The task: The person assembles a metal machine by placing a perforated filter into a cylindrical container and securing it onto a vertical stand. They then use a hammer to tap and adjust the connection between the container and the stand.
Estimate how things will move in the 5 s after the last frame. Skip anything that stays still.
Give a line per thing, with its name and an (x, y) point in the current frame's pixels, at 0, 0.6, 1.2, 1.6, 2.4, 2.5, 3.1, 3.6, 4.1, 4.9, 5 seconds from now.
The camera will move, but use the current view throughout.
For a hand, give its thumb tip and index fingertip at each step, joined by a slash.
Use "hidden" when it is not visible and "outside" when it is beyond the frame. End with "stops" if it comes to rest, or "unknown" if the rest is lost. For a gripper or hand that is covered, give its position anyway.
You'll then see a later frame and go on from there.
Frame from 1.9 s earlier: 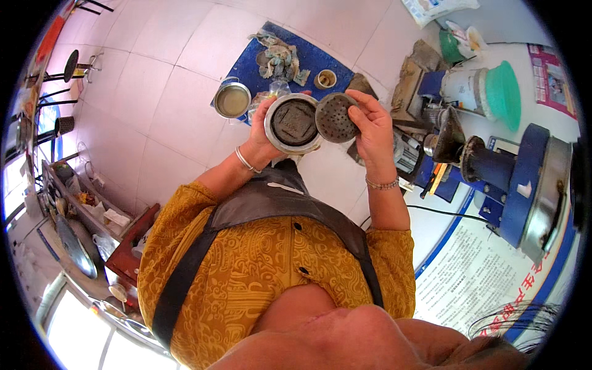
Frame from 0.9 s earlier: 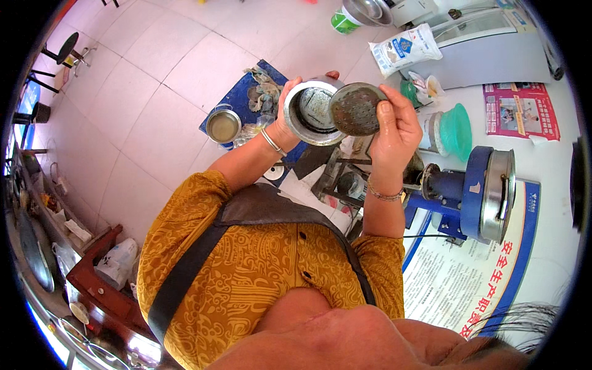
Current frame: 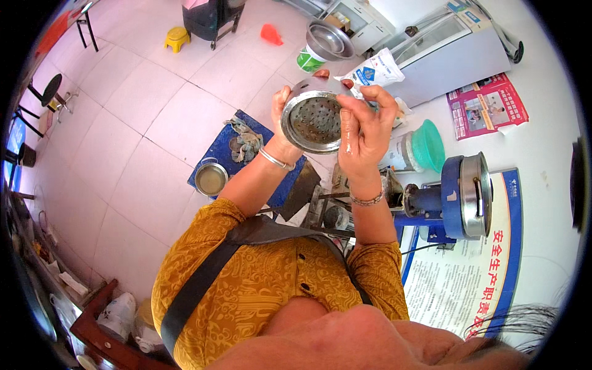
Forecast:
cylindrical steel container: (314, 118) (308, 135) (272, 197) (245, 228) (260, 207) (261, 201) (274, 194) (273, 192) (278, 183) stops
perforated metal filter disc: (318, 120) (313, 134) (272, 197) (245, 228) (259, 207) (260, 200) (274, 191) (273, 193) (279, 183) (278, 180) (281, 186)
small brush with brown handle: (294, 162) (294, 162) (294, 162) (294, 162) (293, 157) (300, 156) (308, 178) (304, 169) (309, 167) (310, 172) (308, 172)
left hand: (284, 86)/(327, 75) (280, 112)/(308, 106) (249, 179)/(275, 167) (226, 219)/(243, 209) (244, 196)/(259, 192) (244, 190)/(259, 188) (262, 181)/(274, 181) (259, 180)/(272, 178) (264, 174)/(279, 167) (267, 168)/(279, 167) (268, 169)/(279, 168)
right hand: (339, 111)/(347, 93) (308, 142)/(328, 105) (324, 141)/(321, 135) (287, 174)/(291, 172) (291, 159)/(292, 159) (298, 158)/(298, 159) (295, 193)/(293, 193) (289, 177)/(288, 175) (296, 176)/(294, 172) (301, 169)/(299, 175) (297, 172)/(299, 173)

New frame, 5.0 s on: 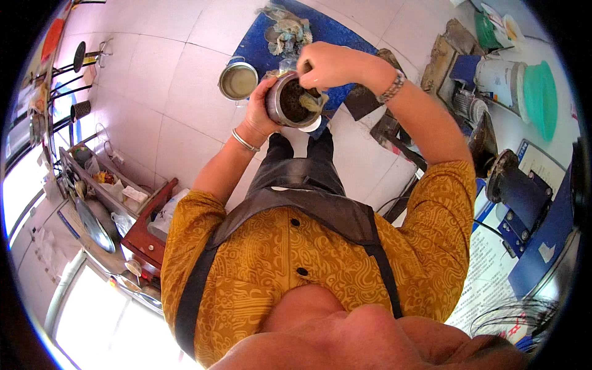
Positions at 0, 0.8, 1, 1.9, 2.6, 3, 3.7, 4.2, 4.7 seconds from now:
cylindrical steel container: (294, 101) (286, 100) (275, 112) (288, 161) (338, 194) (363, 204) (310, 210) (307, 209) (346, 208)
perforated metal filter disc: (294, 101) (291, 95) (275, 111) (288, 161) (338, 194) (364, 205) (311, 211) (308, 209) (347, 207)
small brush with brown handle: (313, 92) (306, 98) (350, 67) (344, 56) stops
left hand: (273, 77)/(294, 73) (267, 81)/(287, 76) (251, 96)/(279, 90) (269, 143)/(299, 136) (321, 180)/(342, 176) (349, 193)/(361, 192) (285, 205)/(305, 204) (283, 207)/(300, 203) (332, 195)/(361, 190)
right hand: (308, 84)/(316, 86) (315, 91)/(309, 95) (357, 70)/(351, 67) (444, 162)/(437, 149) (467, 137)/(462, 127) (462, 127)/(454, 118) (418, 100)/(398, 89) (426, 102)/(401, 89) (452, 139)/(442, 121)

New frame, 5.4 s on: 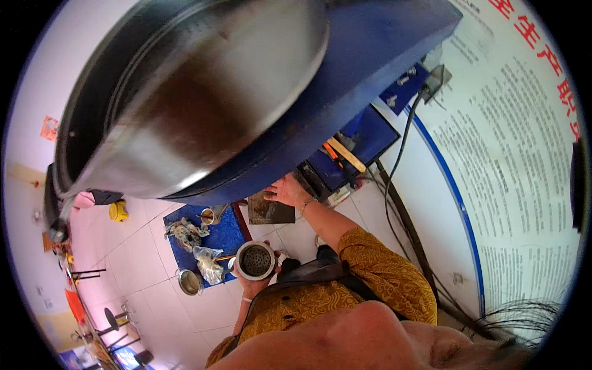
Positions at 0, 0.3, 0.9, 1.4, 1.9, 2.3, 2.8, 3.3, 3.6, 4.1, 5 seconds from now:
cylindrical steel container: (255, 261) (256, 252) (258, 224) (266, 203) (265, 194) (263, 198) (258, 193) (272, 172) (276, 167) stops
perforated metal filter disc: (255, 261) (256, 252) (257, 224) (267, 203) (265, 194) (264, 198) (258, 193) (273, 169) hidden hidden hidden
left hand: (238, 254)/(261, 244) (239, 244)/(262, 237) (249, 219)/(260, 209) (255, 197)/(263, 187) (251, 192)/(265, 182) (249, 195)/(263, 186) (242, 191)/(258, 182) (252, 166)/(271, 158) (257, 157)/(275, 149) (256, 157)/(276, 150) (257, 151)/(272, 148)
right hand: (285, 165)/(267, 173) (283, 168)/(267, 174) (273, 177)/(269, 182) (274, 186)/(273, 185) (269, 173)/(265, 167) (267, 160)/(262, 153) (268, 160)/(263, 155) (284, 184)/(289, 153) (282, 181)/(289, 149) (279, 177)/(282, 148) (275, 178)/(285, 149)

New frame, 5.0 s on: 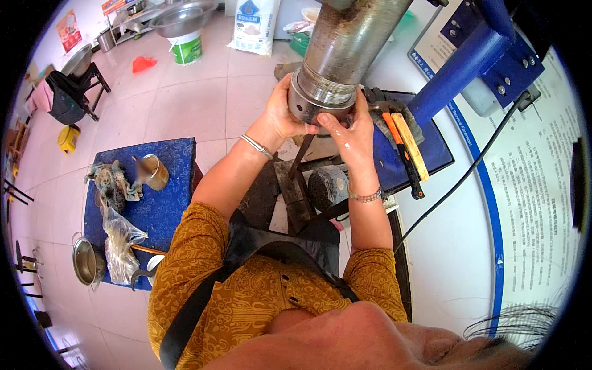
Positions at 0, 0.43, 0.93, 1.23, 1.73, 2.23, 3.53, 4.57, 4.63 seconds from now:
left hand: (296, 73)/(325, 77) (293, 74)/(319, 79) (297, 72)/(324, 78) (292, 73)/(323, 77) (286, 75)/(322, 70) (288, 92)/(292, 72) (281, 63)/(292, 49) (290, 89)/(282, 62) (301, 99)/(285, 67)
right hand: (319, 116)/(350, 84) (316, 114)/(343, 86) (318, 112)/(346, 84) (321, 110)/(343, 82) (320, 118)/(357, 82) (320, 113)/(344, 69) (375, 66)/(340, 56) (362, 54)/(326, 48) (352, 50)/(318, 46)

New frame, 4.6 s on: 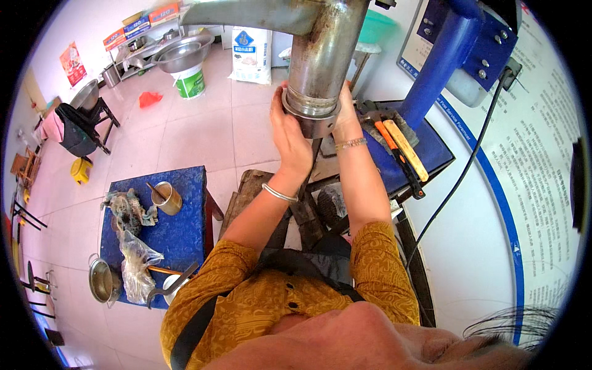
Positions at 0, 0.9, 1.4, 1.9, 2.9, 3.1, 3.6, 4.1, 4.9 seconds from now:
left hand: (293, 117)/(277, 91) (268, 93)/(294, 79) (312, 128)/(284, 104) (265, 92)/(290, 81) (261, 84)/(286, 75) (283, 100)/(284, 75) (277, 60)/(310, 72) (251, 94)/(277, 81) (260, 91)/(286, 77)
right hand: (336, 67)/(306, 69) (354, 72)/(331, 72) (348, 67)/(312, 66) (367, 107)/(352, 94) (368, 133)/(348, 110) (362, 89)/(326, 83) (355, 106)/(340, 89) (375, 90)/(340, 78) (373, 122)/(352, 96)

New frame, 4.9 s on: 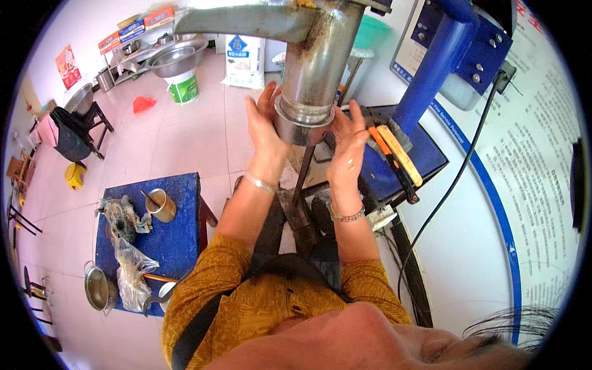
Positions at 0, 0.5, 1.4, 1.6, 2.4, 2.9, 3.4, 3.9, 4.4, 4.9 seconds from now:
left hand: (252, 99)/(277, 84) (250, 92)/(277, 80) (260, 96)/(279, 83) (250, 86)/(266, 73) (254, 80)/(262, 67) (240, 86)/(254, 73) (265, 93)/(267, 77) (255, 86)/(285, 84) (277, 51)/(314, 67) (248, 91)/(276, 81)
right hand: (364, 129)/(343, 103) (362, 131)/(337, 111) (368, 120)/(344, 104) (351, 124)/(331, 101) (350, 125)/(331, 104) (363, 146)/(340, 119) (359, 103)/(326, 91) (338, 105)/(328, 94) (326, 101)/(343, 87) (366, 86)/(345, 78)

